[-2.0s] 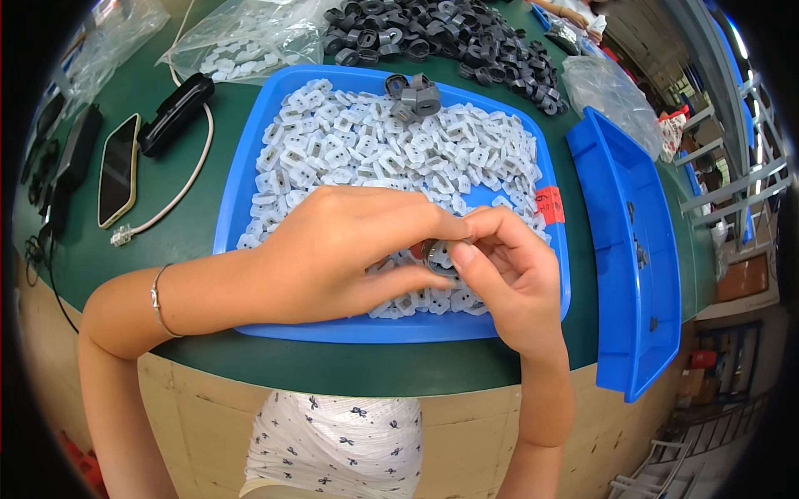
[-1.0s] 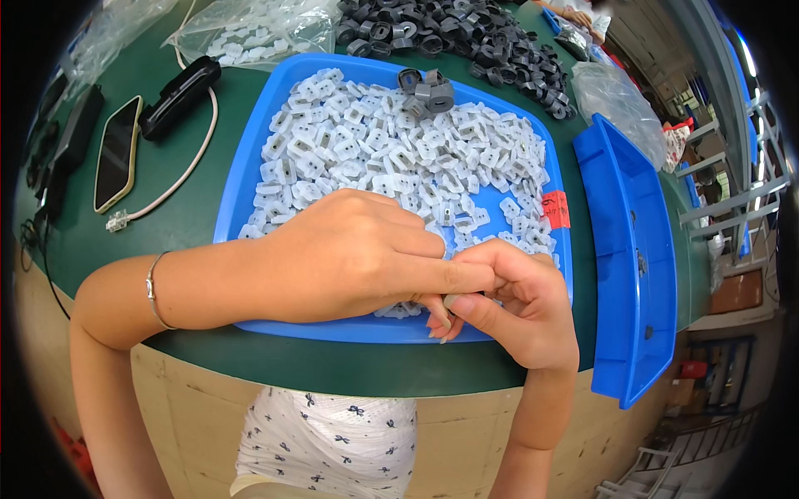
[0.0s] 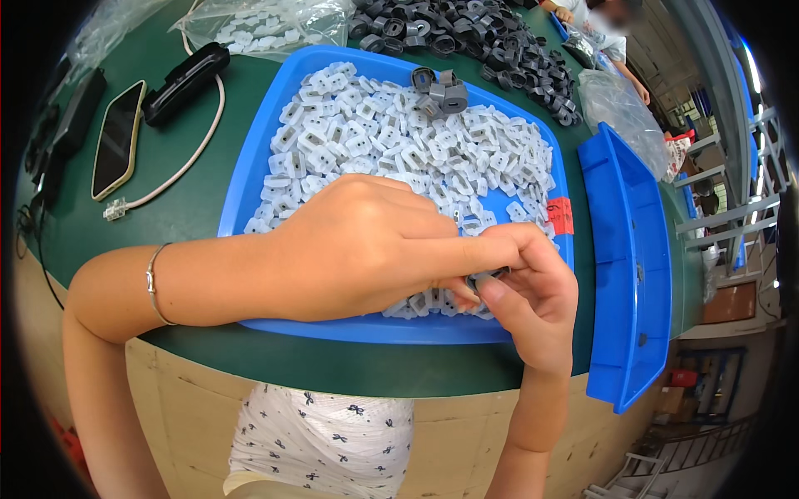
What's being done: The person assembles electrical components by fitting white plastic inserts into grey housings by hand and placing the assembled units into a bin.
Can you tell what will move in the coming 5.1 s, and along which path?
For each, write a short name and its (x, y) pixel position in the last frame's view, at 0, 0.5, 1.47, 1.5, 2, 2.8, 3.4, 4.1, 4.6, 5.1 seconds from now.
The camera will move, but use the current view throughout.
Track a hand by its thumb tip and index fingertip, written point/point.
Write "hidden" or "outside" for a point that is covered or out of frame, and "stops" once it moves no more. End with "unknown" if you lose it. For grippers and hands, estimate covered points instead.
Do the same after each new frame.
grey plastic housing: (487, 279) (490, 258) (629, 201) stops
white plastic insert: (482, 279) (488, 257) hidden hidden hidden hidden hidden hidden hidden hidden
grey plastic housing: hidden hidden hidden hidden hidden (459, 213) (464, 227) (463, 249) (479, 246) (482, 260)
white plastic insert: hidden hidden hidden hidden hidden (522, 233) (488, 232) (467, 249) hidden hidden
left hand: (445, 282)/(505, 255) (454, 273)/(510, 230) (420, 151)/(437, 120) (418, 151)/(432, 121) (423, 140)/(414, 122) (472, 243)/(490, 204) (449, 255)/(488, 210) (439, 269)/(474, 230) (433, 267)/(476, 261) (439, 272)/(506, 264)
right hand: (479, 286)/(475, 242) (497, 277)/(493, 215) (653, 230)/(651, 205) (647, 226)/(645, 200) (513, 218)/(523, 210) (523, 235)/(524, 212) (495, 238)/(506, 220) (469, 252)/(486, 248) (479, 259)/(484, 245) (473, 272)/(465, 253)

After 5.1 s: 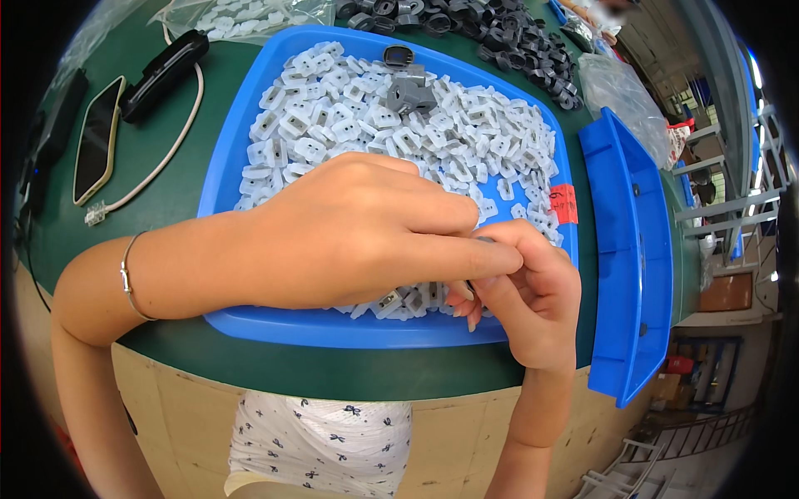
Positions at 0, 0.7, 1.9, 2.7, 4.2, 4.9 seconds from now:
grey plastic housing: (483, 256) (482, 264) (595, 174) hidden hidden hidden
grey plastic housing: hidden hidden hidden (417, 89) (446, 217) (449, 222)
left hand: (435, 269)/(511, 261) (442, 271)/(504, 238) (420, 136)/(480, 87) (422, 108)/(435, 81) (436, 253)/(470, 197) (425, 247)/(472, 192)
right hand: (473, 268)/(464, 248) (484, 276)/(470, 230) (599, 196)/(581, 151) (510, 189)/(519, 186) (479, 236)/(488, 205) (475, 233)/(484, 223)

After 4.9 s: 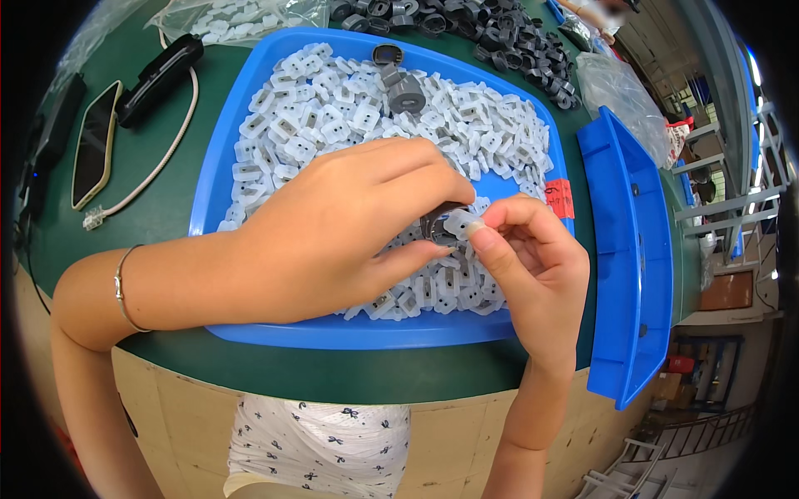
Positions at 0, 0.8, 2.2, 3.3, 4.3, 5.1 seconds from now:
grey plastic housing: (443, 225) (466, 259) (458, 230) (452, 219) (666, 230) hidden
grey plastic housing: (406, 96) (406, 96) (406, 96) (406, 96) (408, 103) (374, 114)
left hand: (420, 250)/(467, 194) (435, 266)/(506, 236) (431, 253)/(484, 211) (441, 241)/(474, 206) (396, 120)/(422, 89) (378, 130)/(406, 110)
right hand: (470, 235)/(479, 225) (471, 260)/(476, 237) (474, 252)/(494, 194) (511, 242)/(517, 192) (650, 224)/(670, 222) (526, 202)/(542, 191)

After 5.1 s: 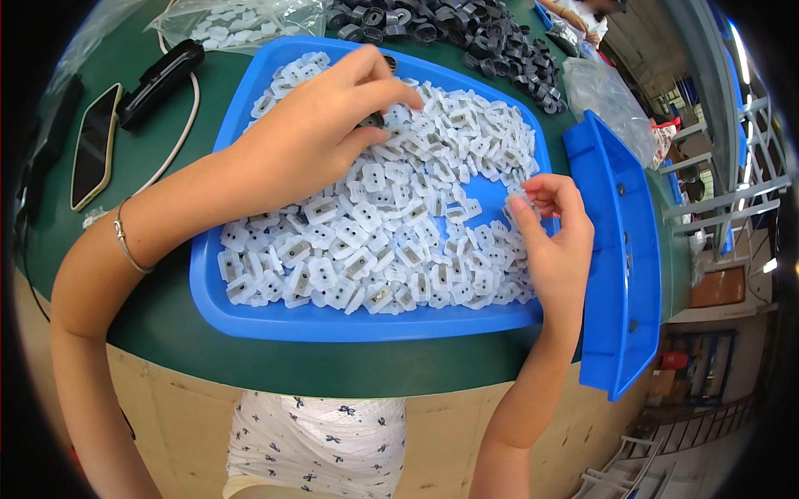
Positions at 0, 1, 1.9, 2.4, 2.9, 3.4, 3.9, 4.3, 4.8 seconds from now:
grey plastic housing: (372, 121) (449, 251) (454, 245) (457, 257) (468, 252) (475, 258) (465, 253) (476, 250) (520, 227)
white plastic insert: (517, 196) (462, 243) hidden hidden (472, 256) hidden hidden hidden hidden
left hand: (375, 136)/(401, 117) (433, 270)/(468, 218) (428, 277)/(475, 258) (426, 286)/(472, 264) (423, 272)/(476, 228) (410, 274)/(470, 237) (414, 256)/(479, 223) (416, 265)/(475, 231) (440, 248)/(478, 188)
right hand: (514, 204)/(529, 192) (459, 251)/(474, 239) (459, 278)/(467, 242) (449, 286)/(448, 263) (470, 277)/(468, 221) (453, 281)/(457, 232) (465, 269)/(463, 215) (461, 272)/(459, 225) (541, 224)/(529, 204)

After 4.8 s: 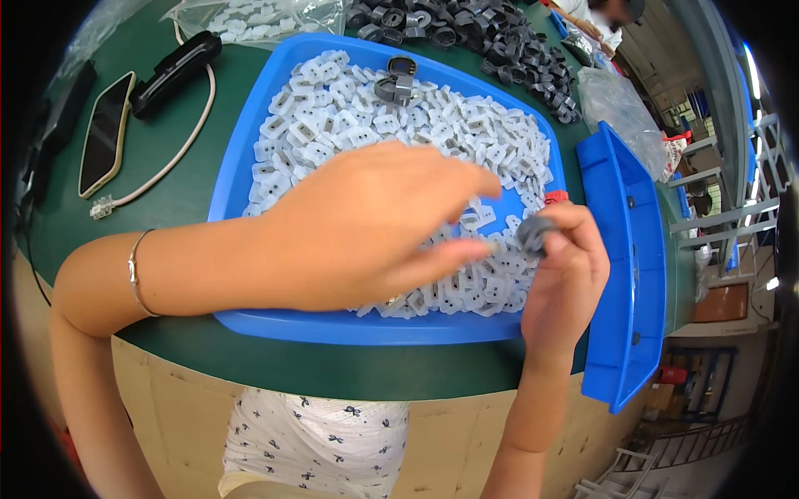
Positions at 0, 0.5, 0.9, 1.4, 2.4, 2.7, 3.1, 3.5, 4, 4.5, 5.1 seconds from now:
grey plastic housing: (388, 90) (403, 92) (414, 94) (425, 96) (514, 205) (507, 207) (492, 246) (493, 253) (495, 260) (499, 256) (504, 252)
white plastic insert: hidden hidden hidden hidden (520, 236) (520, 252) (504, 243) (504, 242) hidden hidden (497, 253)
left hand: (456, 253)/(496, 196) (396, 107)/(418, 90) (391, 102)/(403, 86) (429, 116)/(438, 83) (477, 235)/(517, 195) (470, 246)/(506, 188) (448, 262)/(497, 218) (454, 259)/(499, 229) (464, 271)/(504, 267) (446, 279)/(503, 267) (464, 259)/(526, 226)
right hand: (554, 233)/(544, 214) (663, 255)/(655, 235) (532, 213)/(532, 204) (538, 203)/(541, 197) (520, 248)/(530, 230) (527, 254)/(539, 239) (506, 253)/(528, 245) (491, 253)/(508, 252) (490, 284)/(502, 262) (476, 292)/(481, 246) (496, 257)/(505, 198)

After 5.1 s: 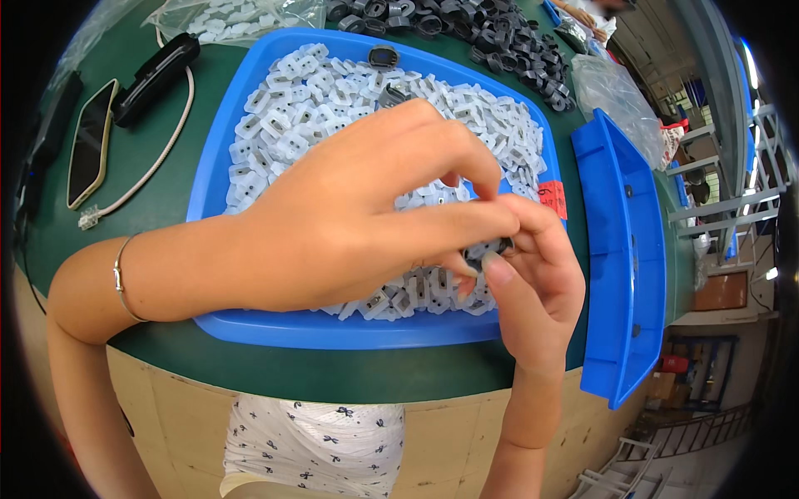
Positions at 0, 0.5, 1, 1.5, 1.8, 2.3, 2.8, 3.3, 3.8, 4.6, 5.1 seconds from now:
grey plastic housing: (487, 252) (482, 259) (479, 254) (489, 260) (541, 228) (599, 189) hidden hidden hidden hidden hidden
grey plastic housing: (393, 97) (393, 97) (393, 97) (393, 97) (393, 97) (392, 102) (392, 104) (496, 166) (491, 180) (460, 199) (456, 200)
left hand: (447, 258)/(513, 222) (435, 274)/(497, 234) (439, 272)/(494, 227) (434, 272)/(488, 242) (440, 268)/(497, 245) (438, 191)/(477, 110) (385, 120)/(378, 106) (436, 179)/(467, 160) (429, 201)/(455, 180) (423, 219)/(479, 190) (437, 227)/(480, 187)
right hand: (483, 256)/(492, 191) (474, 266)/(484, 212) (481, 274)/(486, 220) (477, 271)/(479, 229) (478, 271)/(485, 228) (599, 201)/(598, 186) (664, 247)/(651, 222) (478, 220)/(483, 200) (510, 200)/(525, 196) (522, 223)/(530, 201) (517, 213)/(513, 180)

